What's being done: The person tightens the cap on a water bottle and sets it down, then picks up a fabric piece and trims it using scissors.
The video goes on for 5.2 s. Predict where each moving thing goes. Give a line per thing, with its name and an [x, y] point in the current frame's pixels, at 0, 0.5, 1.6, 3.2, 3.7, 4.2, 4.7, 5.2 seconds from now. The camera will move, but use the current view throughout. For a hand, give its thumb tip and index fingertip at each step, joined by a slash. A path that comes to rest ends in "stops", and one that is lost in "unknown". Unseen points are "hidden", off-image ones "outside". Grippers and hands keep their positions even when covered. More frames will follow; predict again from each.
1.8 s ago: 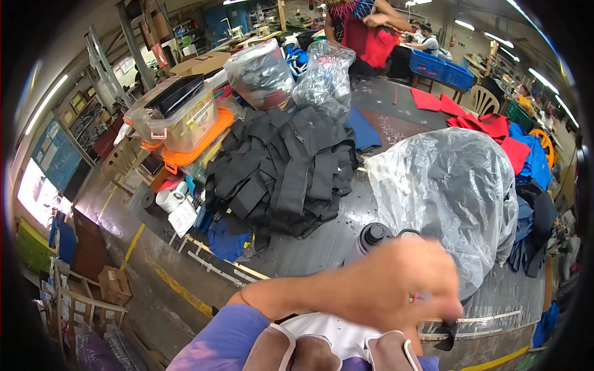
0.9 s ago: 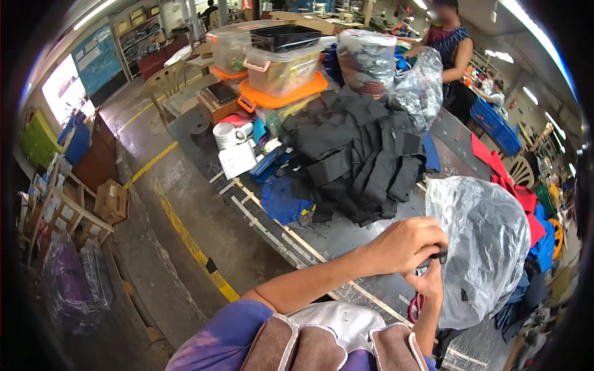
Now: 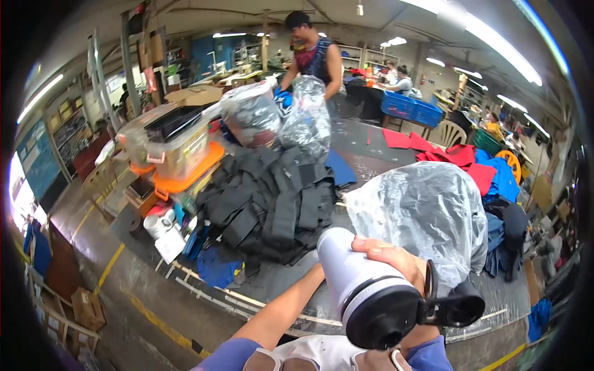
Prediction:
lavender water bottle with black cap: [362, 286] [442, 248] [487, 208] [494, 206] [490, 207] stops
right hand: [328, 289]/[338, 228] [427, 267]/[449, 228] [464, 241]/[515, 212] [459, 240]/[537, 213] [449, 233]/[527, 210] [475, 243]/[517, 222] unknown

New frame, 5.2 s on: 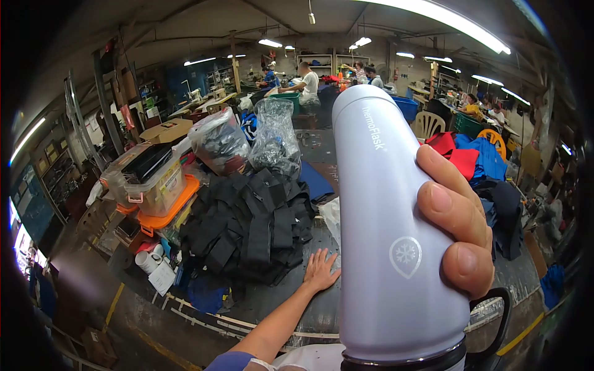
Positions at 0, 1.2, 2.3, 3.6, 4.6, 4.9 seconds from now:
lavender water bottle with black cap: [394, 230] [377, 288] [355, 309] [318, 310] [291, 314] [290, 319]
right hand: [372, 269]/[432, 241] [377, 293]/[390, 265] [351, 328]/[363, 296] [307, 325]/[312, 296] [285, 330]/[285, 303] [285, 334]/[282, 308]

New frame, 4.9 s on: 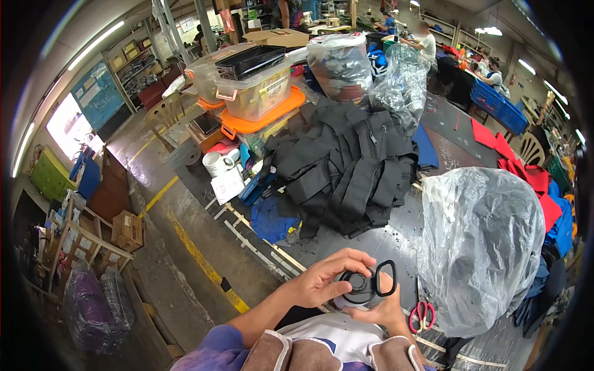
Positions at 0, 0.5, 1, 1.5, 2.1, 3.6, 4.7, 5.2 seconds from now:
lavender water bottle with black cap: [355, 288] [357, 290] [292, 264] [221, 194] [224, 190] stops
black fabric piece with zipper: hidden hidden hidden hidden hidden [355, 182] [355, 182] [373, 259]
left hand: [353, 309]/[364, 275] [347, 299]/[357, 273] [266, 255]/[276, 233] [203, 174]/[198, 168] [258, 216]/[242, 198] [347, 281]/[349, 267] [357, 228]/[348, 206] [373, 307]/[372, 307]
right hand: [348, 306]/[360, 278] [349, 307]/[360, 279] [325, 306]/[335, 264] [378, 288]/[384, 264] [403, 324]/[410, 317] [389, 342]/[392, 342] [397, 331]/[403, 334] [401, 328]/[404, 333]

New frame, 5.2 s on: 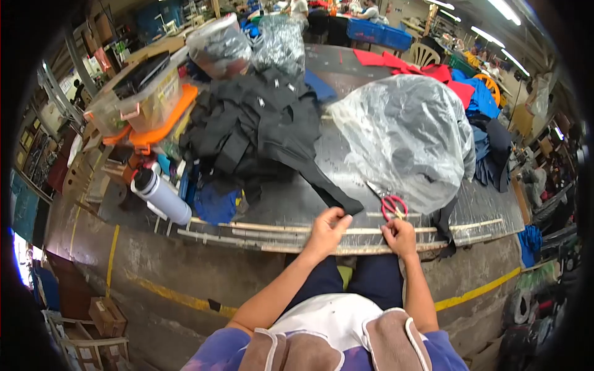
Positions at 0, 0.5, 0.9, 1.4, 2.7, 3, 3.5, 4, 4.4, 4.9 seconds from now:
black fabric piece with zipper: [320, 181] [324, 220] [335, 216] [349, 169] [284, 99] stops
left hand: [347, 217]/[346, 218] [301, 223]/[299, 219] [321, 195]/[316, 193] [350, 138]/[342, 137] [356, 229]/[349, 208] stops
right hand: [384, 228]/[390, 229] [384, 227]/[391, 230] [386, 227]/[393, 229] [376, 251]/[373, 230] [423, 239]/[418, 231] [432, 255]/[428, 244] [464, 246]/[467, 232] [492, 253]/[500, 240] [511, 275]/[507, 268] [532, 286]/[525, 280]

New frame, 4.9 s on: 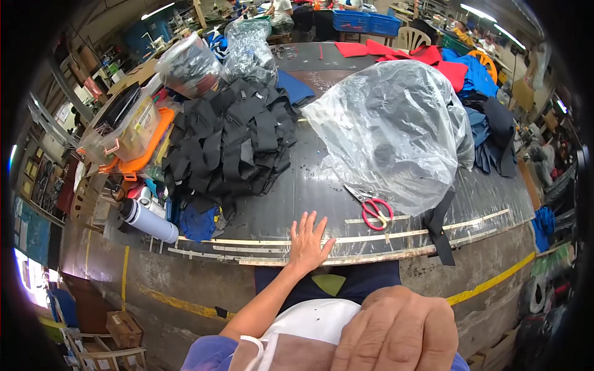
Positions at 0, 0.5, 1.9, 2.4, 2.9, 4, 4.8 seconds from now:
black fabric piece with zipper: hidden hidden [393, 206] [306, 196] [339, 231] [308, 203] [298, 201]
right hand: outside outside [411, 209]/[406, 195] [360, 263]/[356, 251] [350, 208]/[370, 181] [341, 214]/[347, 193] [327, 201]/[335, 181]

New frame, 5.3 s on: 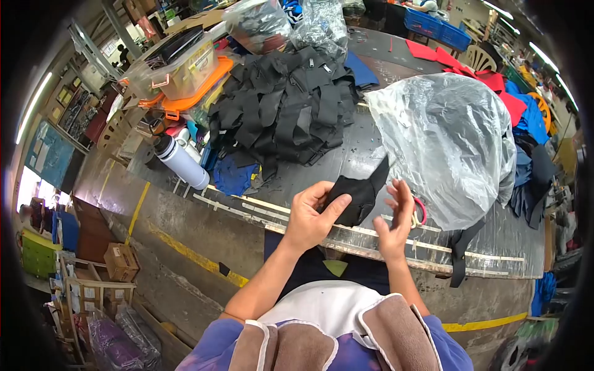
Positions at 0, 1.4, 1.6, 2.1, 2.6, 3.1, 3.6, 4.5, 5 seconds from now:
black fabric piece with zipper: [355, 197] [352, 194] [342, 203] [343, 194] [350, 201] [348, 203] [348, 197] [365, 208] [366, 208]
small dark thread snips: hidden hidden hidden hidden hidden [421, 197] [430, 196] [397, 198] [421, 194]
left hand: [345, 198]/[344, 195] [353, 209]/[349, 193] [342, 202]/[343, 190] [337, 198]/[339, 188] [345, 205]/[348, 187] [343, 208]/[343, 192] [343, 202]/[342, 189] [363, 214]/[365, 206] [361, 217]/[359, 214]
right hand: [373, 213]/[395, 189] [384, 211]/[390, 209] [347, 240]/[349, 232] [413, 206]/[420, 200] [419, 200]/[423, 198] [419, 198]/[422, 196] [433, 207]/[436, 194] [387, 205]/[403, 195] [401, 201]/[407, 187]

